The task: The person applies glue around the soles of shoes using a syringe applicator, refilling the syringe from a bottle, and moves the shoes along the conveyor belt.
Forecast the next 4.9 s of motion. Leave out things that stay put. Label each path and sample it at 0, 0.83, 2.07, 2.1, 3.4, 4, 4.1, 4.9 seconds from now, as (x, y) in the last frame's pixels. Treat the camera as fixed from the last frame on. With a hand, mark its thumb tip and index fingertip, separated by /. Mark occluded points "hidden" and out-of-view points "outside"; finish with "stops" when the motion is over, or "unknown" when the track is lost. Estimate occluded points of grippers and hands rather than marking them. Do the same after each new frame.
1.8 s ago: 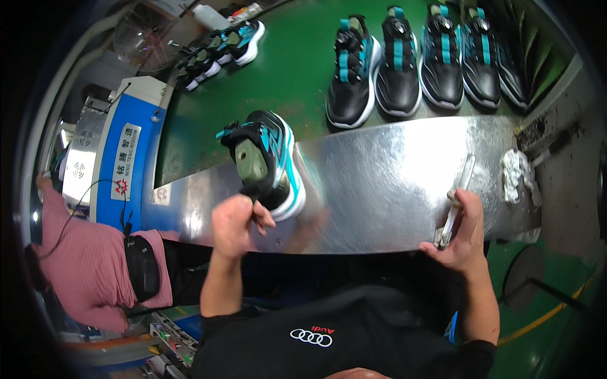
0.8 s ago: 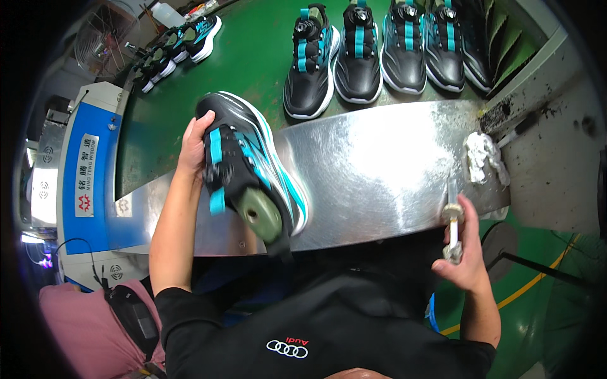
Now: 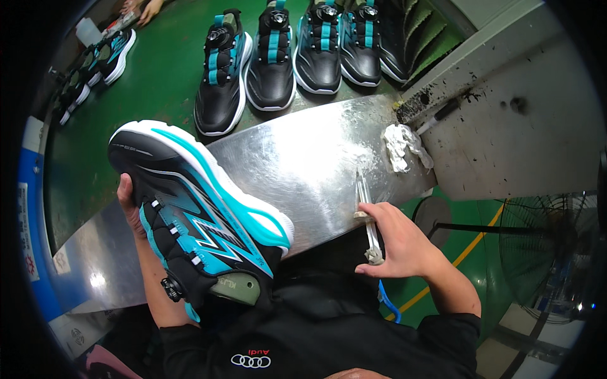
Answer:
black and teal sneaker: (201, 216) (205, 238) (198, 250) (197, 248) (201, 217) (208, 213) (209, 214) (213, 215)
clear glue syringe: (366, 216) (327, 256) (279, 258) (281, 257) (319, 249) (337, 275) (338, 276) (346, 277)
left hand: (122, 173)/(155, 142) (181, 245)/(165, 165) (180, 255)/(164, 173) (178, 254)/(164, 173) (128, 193)/(156, 157) (127, 168)/(155, 147) (130, 165)/(155, 144) (137, 157)/(163, 140)
right hand: (363, 268)/(366, 205) (525, 325)/(314, 258) (495, 346)/(262, 248) (493, 346)/(264, 248) (429, 297)/(326, 240) (435, 324)/(337, 268) (435, 328)/(339, 270) (428, 323)/(350, 269)

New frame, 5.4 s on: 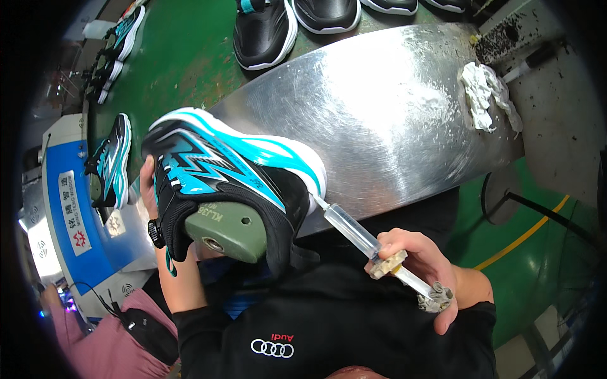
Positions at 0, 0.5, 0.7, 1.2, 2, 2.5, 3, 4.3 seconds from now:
black and teal sneaker: (232, 185) (226, 199) (237, 207) (248, 202) (276, 210) (312, 204) (319, 190) (281, 166)
clear glue syringe: (376, 252) (349, 247) (349, 251) (346, 267) (424, 344) (463, 337) (448, 319) (431, 312)
left hand: (146, 158)/(172, 139) (160, 237)/(166, 220) (175, 259)/(186, 237) (238, 297)/(252, 251) (325, 280)/(355, 256) (366, 248)/(386, 227) (381, 229)/(404, 200) (372, 216)/(404, 198)
right hand: (444, 340)/(379, 250) (399, 341)/(349, 244) (395, 342)/(348, 248) (390, 365)/(343, 263) outside/(419, 360) outside/(465, 355) outside/(439, 348) (384, 360)/(417, 335)

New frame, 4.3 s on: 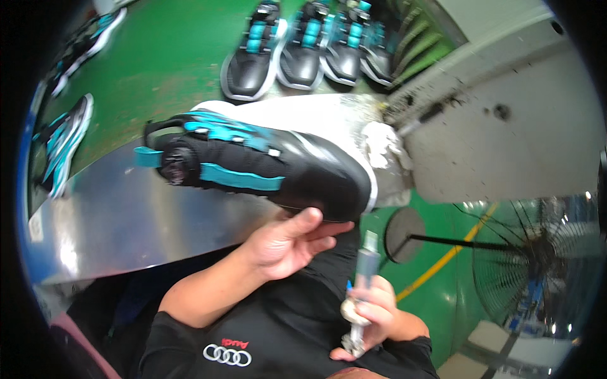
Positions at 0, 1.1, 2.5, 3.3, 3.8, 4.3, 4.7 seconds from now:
black and teal sneaker: (264, 161) (226, 48) (233, 49) stops
black and teal sneaker: (64, 145) (64, 145) (85, 126) (161, 174) (175, 156) (162, 186) (166, 200)
clear glue syringe: (361, 294) (331, 174) (336, 174) (362, 192) (376, 199) (325, 174) (318, 187)
left hand: (309, 212)/(331, 203) (192, 80)/(198, 80) (85, 138)/(69, 120) (110, 122)/(119, 118) (150, 88)/(156, 76) (145, 187)/(149, 113) (169, 211)/(156, 125)
right hand: (330, 351)/(355, 308) (306, 210)/(334, 165) (307, 204)/(341, 159) (347, 239)/(366, 179) (387, 260)/(377, 182) (506, 262)/(335, 149) (523, 300)/(319, 169)

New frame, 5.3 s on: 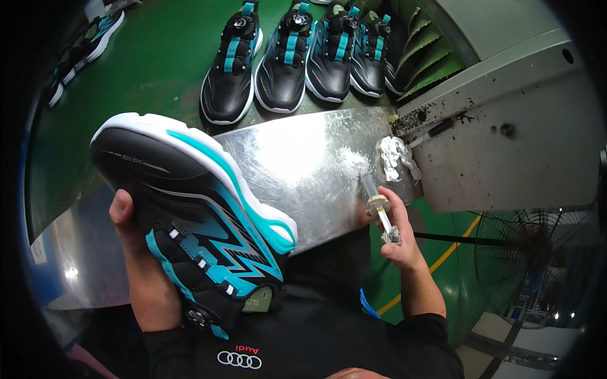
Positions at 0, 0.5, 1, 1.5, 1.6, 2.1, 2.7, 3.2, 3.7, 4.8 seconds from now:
black and teal sneaker: (197, 220) (199, 223) (212, 254) (211, 256) (210, 254) (197, 239) (192, 218) (195, 211) (198, 211) (186, 229)
clear glue syringe: (378, 205) (408, 236) (332, 284) (318, 274) (330, 261) (343, 248) (336, 241) (332, 256) (341, 277) (331, 266)
left hand: (116, 195)/(146, 151) (149, 224)/(151, 139) (203, 264)/(173, 167) (201, 269)/(172, 172) (198, 264)/(169, 170) (169, 244)/(156, 151) (132, 216)/(153, 134) (114, 182)/(148, 144) (113, 160)/(145, 134) (108, 186)/(136, 178)
right hand: (385, 249)/(381, 189) (502, 296)/(426, 228) (508, 345)/(367, 279) (524, 328)/(347, 260) (530, 307)/(348, 259) (495, 305)/(360, 240) (459, 293)/(345, 230) (437, 301)/(336, 247) (431, 316)/(344, 274) (399, 313)/(330, 263)

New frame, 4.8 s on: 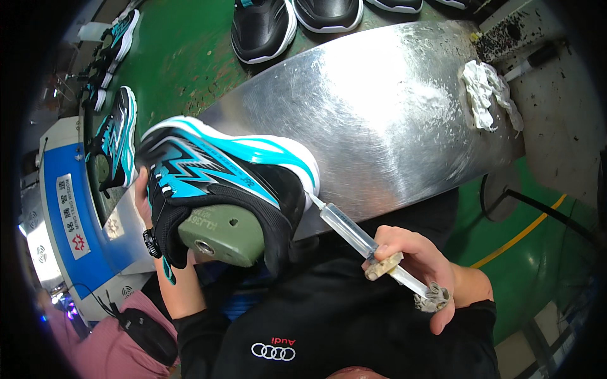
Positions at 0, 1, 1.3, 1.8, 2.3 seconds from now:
black and teal sneaker: (226, 189) (240, 214) (244, 203) (255, 211) (294, 197)
clear glue syringe: (374, 253) (342, 266) (335, 281) (381, 339) (447, 351)
left hand: (139, 168)/(164, 153) (219, 297)/(226, 256) (248, 303)/(256, 254) (286, 300)/(316, 270) (350, 261)/(376, 237)
right hand: (441, 340)/(372, 249) (388, 359)/(338, 261) (381, 375)/(328, 276) outside/(375, 344) outside/(443, 373)

